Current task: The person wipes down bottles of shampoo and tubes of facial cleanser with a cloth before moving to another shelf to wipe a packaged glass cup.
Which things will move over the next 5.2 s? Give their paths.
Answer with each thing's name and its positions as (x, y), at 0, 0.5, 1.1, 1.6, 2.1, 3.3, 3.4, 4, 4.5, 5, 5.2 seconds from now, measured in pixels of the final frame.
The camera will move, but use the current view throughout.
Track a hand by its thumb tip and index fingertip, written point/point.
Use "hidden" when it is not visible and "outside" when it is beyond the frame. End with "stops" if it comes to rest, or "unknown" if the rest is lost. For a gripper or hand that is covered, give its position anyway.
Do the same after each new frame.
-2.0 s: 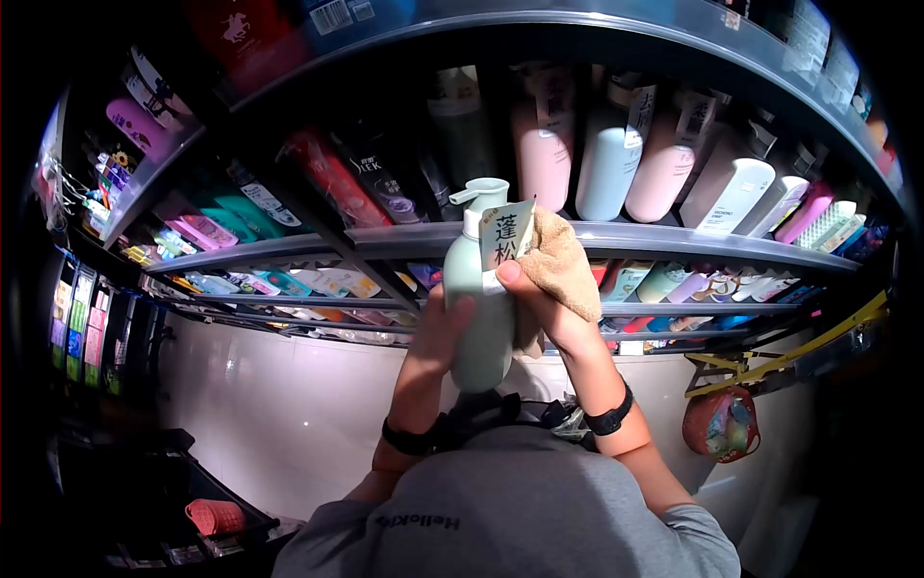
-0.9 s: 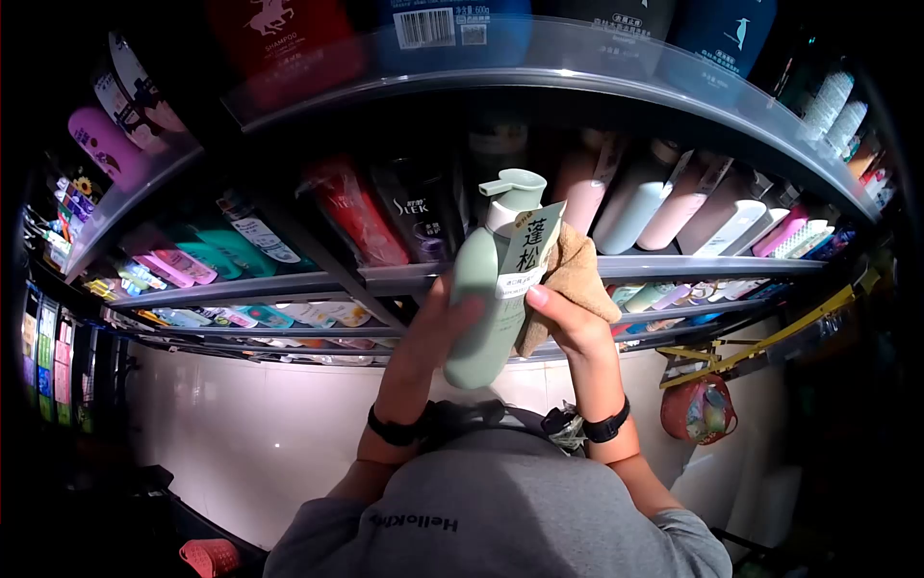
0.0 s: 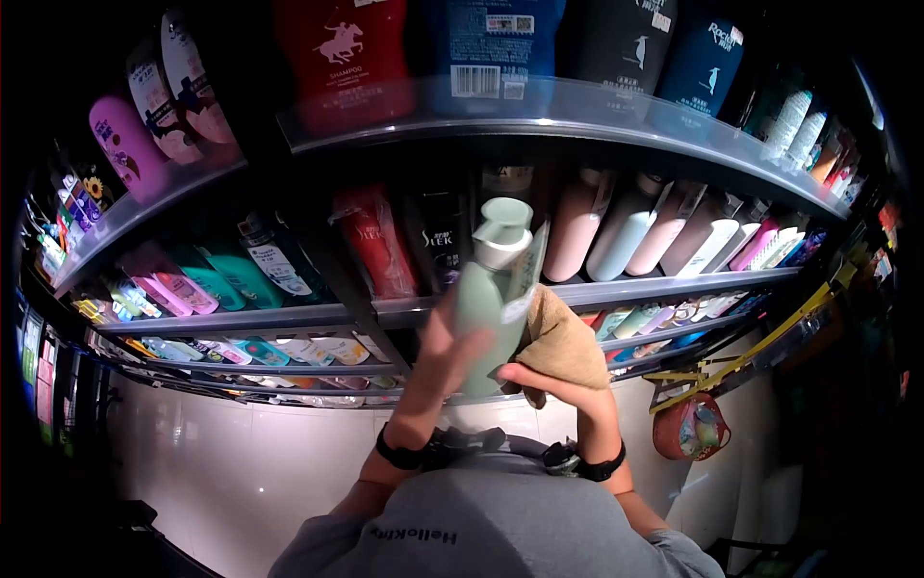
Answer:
pale green pump shampoo bottle: (492, 301) (598, 302) (544, 239) (529, 232) stops
tan cleaning cloth: (559, 344) (611, 254) (571, 289) (573, 280) (665, 310) (546, 310) (545, 315) (534, 264) (528, 311) (468, 313) (450, 315)
left hand: (487, 327)/(493, 281) (557, 329)/(576, 265) (557, 283)/(510, 207) (550, 245)/(493, 202) (557, 288)/(535, 233) (539, 370)/(534, 349) (500, 343)/(489, 325) (526, 264)/(522, 254) (496, 305)/(469, 296) (432, 316)/(436, 318) (434, 326)/(431, 321)
right hand: (505, 364)/(515, 285) (581, 312)/(593, 270) (536, 260)/(561, 232) (549, 251)/(563, 225) (678, 322)/(659, 286) (570, 318)/(558, 293) (563, 320)/(558, 289) (530, 272)/(525, 256) (565, 303)/(558, 294) (499, 319)/(503, 297) (524, 299)/(525, 292)

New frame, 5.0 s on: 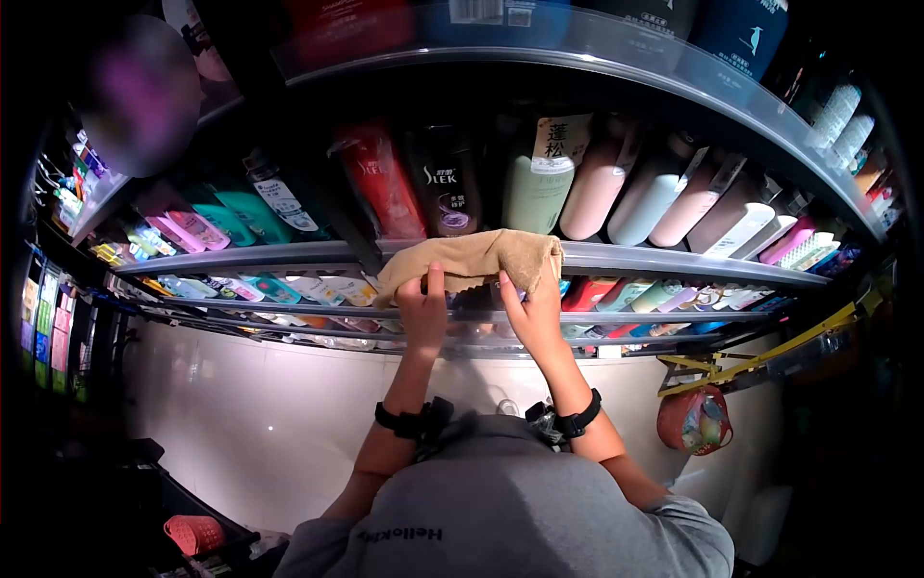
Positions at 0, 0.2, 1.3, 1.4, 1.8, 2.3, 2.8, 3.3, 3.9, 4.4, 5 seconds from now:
tan cleaning cloth: (474, 260) (453, 260) (414, 272) (420, 275) (358, 272) (315, 261) (275, 263) (264, 264) (209, 267) (166, 269) (140, 272)
left hand: (436, 260)/(441, 263) (437, 271)/(435, 265) (401, 272)/(422, 297) (413, 288)/(429, 295) (347, 284)/(360, 285) (309, 280)/(301, 264) (268, 266)/(259, 257) (249, 277)/(244, 263) (195, 273)/(191, 271) (161, 272)/(159, 266) (134, 280)/(133, 273)
right hand: (505, 271)/(512, 247) (533, 252)/(535, 244) (406, 338)/(417, 286) (411, 327)/(434, 275) (409, 293)/(408, 258) (341, 300)/(331, 266) (320, 277)/(298, 259) (295, 284)/(287, 263) (220, 290)/(212, 272) (174, 287)/(166, 272) (150, 284)/(145, 271)

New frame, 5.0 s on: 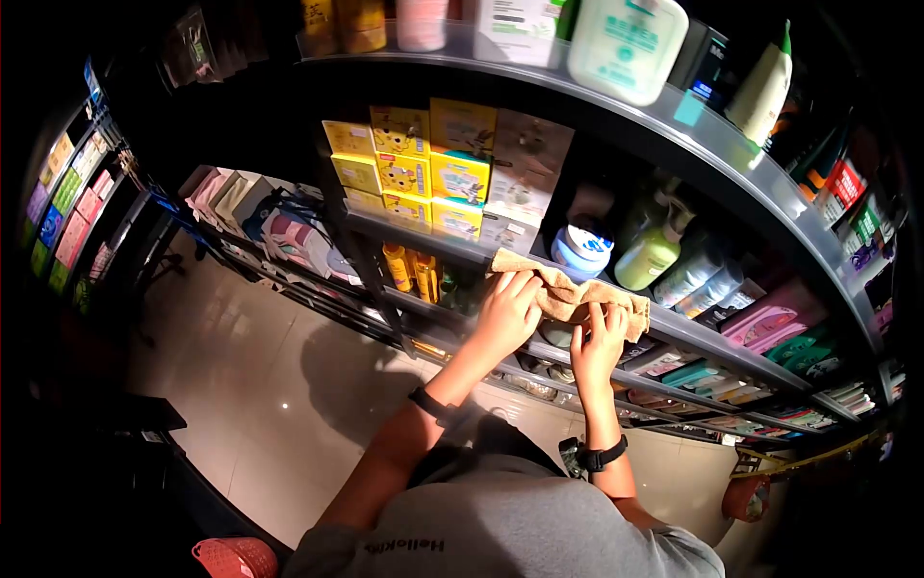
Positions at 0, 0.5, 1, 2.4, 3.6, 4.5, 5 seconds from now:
tan cleaning cloth: (567, 293) (458, 251) (223, 270) (89, 401) (53, 383) (49, 366) (44, 389)
left hand: (531, 297)/(536, 280) (429, 260)/(425, 244) (225, 290)/(220, 285) (90, 416)/(89, 417) (58, 382)/(52, 383) (54, 356)/(48, 357) (49, 380)/(44, 383)
right hand: (581, 324)/(593, 301) (488, 274)/(486, 258) (239, 275)/(236, 272) (87, 393)/(88, 401) (51, 375)/(50, 374) (45, 371)/(45, 376) (43, 392)/(44, 396)

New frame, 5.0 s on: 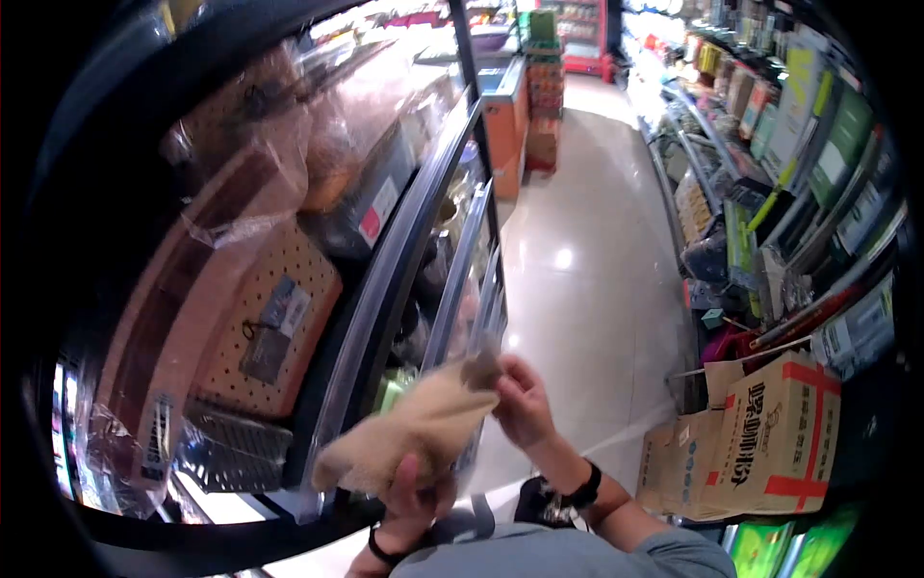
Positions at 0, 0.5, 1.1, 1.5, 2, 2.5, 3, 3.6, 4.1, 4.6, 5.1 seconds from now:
tan cleaning cloth: (416, 423) (459, 311) (511, 132) (466, 127) (479, 107) (522, 119) (496, 180) (535, 210) (542, 213) (559, 230) (539, 236)
plastic-wrapped smoky glass mug: hidden hidden hidden hidden hidden hidden (433, 255) (433, 255) (433, 255) (437, 249) (510, 243)
left hand: (458, 471)/(443, 449) (461, 345)/(449, 322) (509, 159)/(497, 128) (483, 141)/(465, 114) (489, 105)/(470, 92) (524, 110)/(510, 98) (529, 169)/(518, 172) (550, 229)/(533, 215) (439, 256)/(417, 258) (442, 262)/(435, 267) (519, 273)/(518, 262)
right hand: (494, 377)/(481, 361) (526, 262)/(514, 243) (542, 111)/(539, 101) (479, 131)/(470, 113) (504, 119)/(491, 109) (523, 143)/(509, 129) (546, 214)/(535, 220) (542, 192)/(522, 201) (555, 188)/(533, 194) (560, 217)/(544, 222) (529, 238)/(513, 250)

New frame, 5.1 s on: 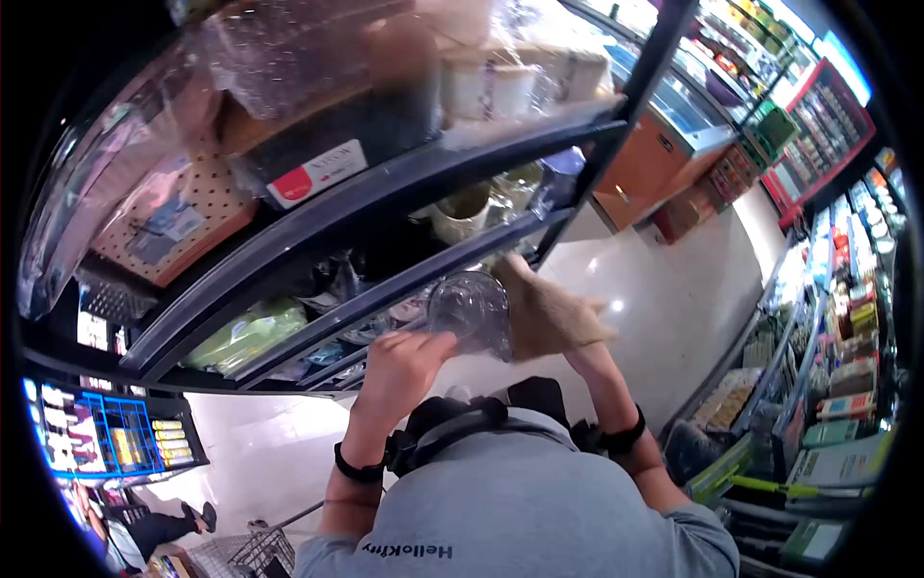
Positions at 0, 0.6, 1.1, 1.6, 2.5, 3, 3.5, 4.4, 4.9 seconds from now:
tan cleaning cloth: (549, 312) (545, 301) (584, 314) (595, 294) (601, 311) (594, 325) (614, 336) (637, 345) (677, 370)
plastic-wrapped smoky glass mug: (468, 314) (498, 309) (526, 325) (534, 317) (511, 329) (535, 312) (555, 352) (562, 379) (505, 295)
left hand: (442, 351)/(447, 343) (498, 342)/(497, 299) (485, 314)/(498, 287) (518, 353)/(511, 277) (480, 350)/(494, 272) (502, 379)/(483, 254) (512, 354)/(542, 364) (526, 395)/(528, 353) (418, 299)/(492, 259)
right hand: (536, 306)/(514, 298) (518, 314)/(520, 295) (551, 301)/(548, 276) (556, 304)/(554, 267) (548, 322)/(543, 264) (560, 303)/(569, 261) (581, 340)/(578, 285) (590, 352)/(598, 302) (683, 389)/(690, 334)

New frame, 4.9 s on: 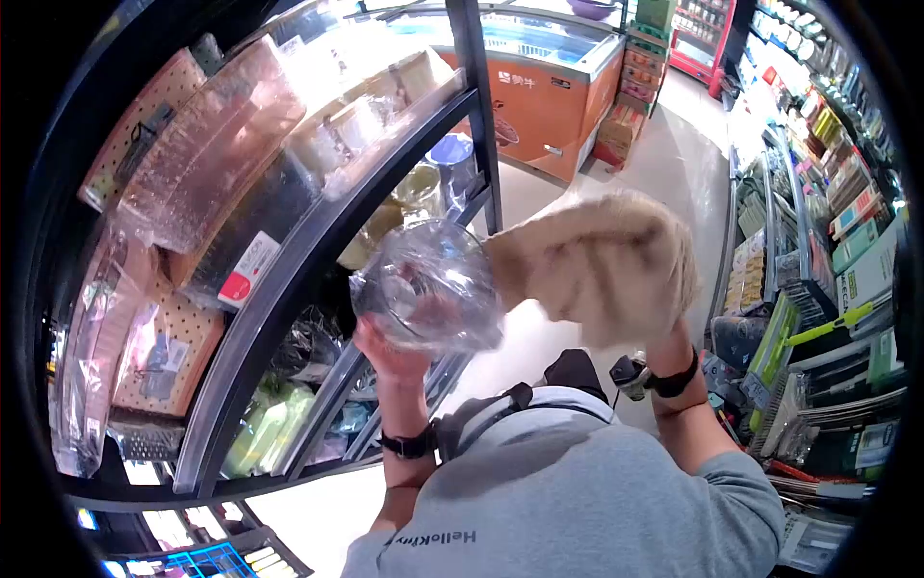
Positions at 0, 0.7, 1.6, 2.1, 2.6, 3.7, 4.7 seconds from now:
tan cleaning cloth: (603, 267) (524, 300) (566, 269) (570, 243) (526, 260) (542, 205) (610, 167)
plastic-wrapped smoky glass mug: (429, 289) (429, 300) (437, 256) (489, 240) (447, 271) (457, 216) (527, 188)
left hand: (355, 326)/(409, 266) (382, 309)/(416, 269) (465, 292)/(390, 252) (507, 308)/(424, 256) (495, 309)/(389, 246) (460, 241)/(396, 186) (467, 219)/(452, 192)
right hand: (620, 281)/(597, 227) (508, 265)/(488, 224) (611, 229)/(576, 214) (550, 230)/(512, 199) (476, 266)/(485, 218) (512, 197)/(505, 165) (606, 158)/(574, 131)

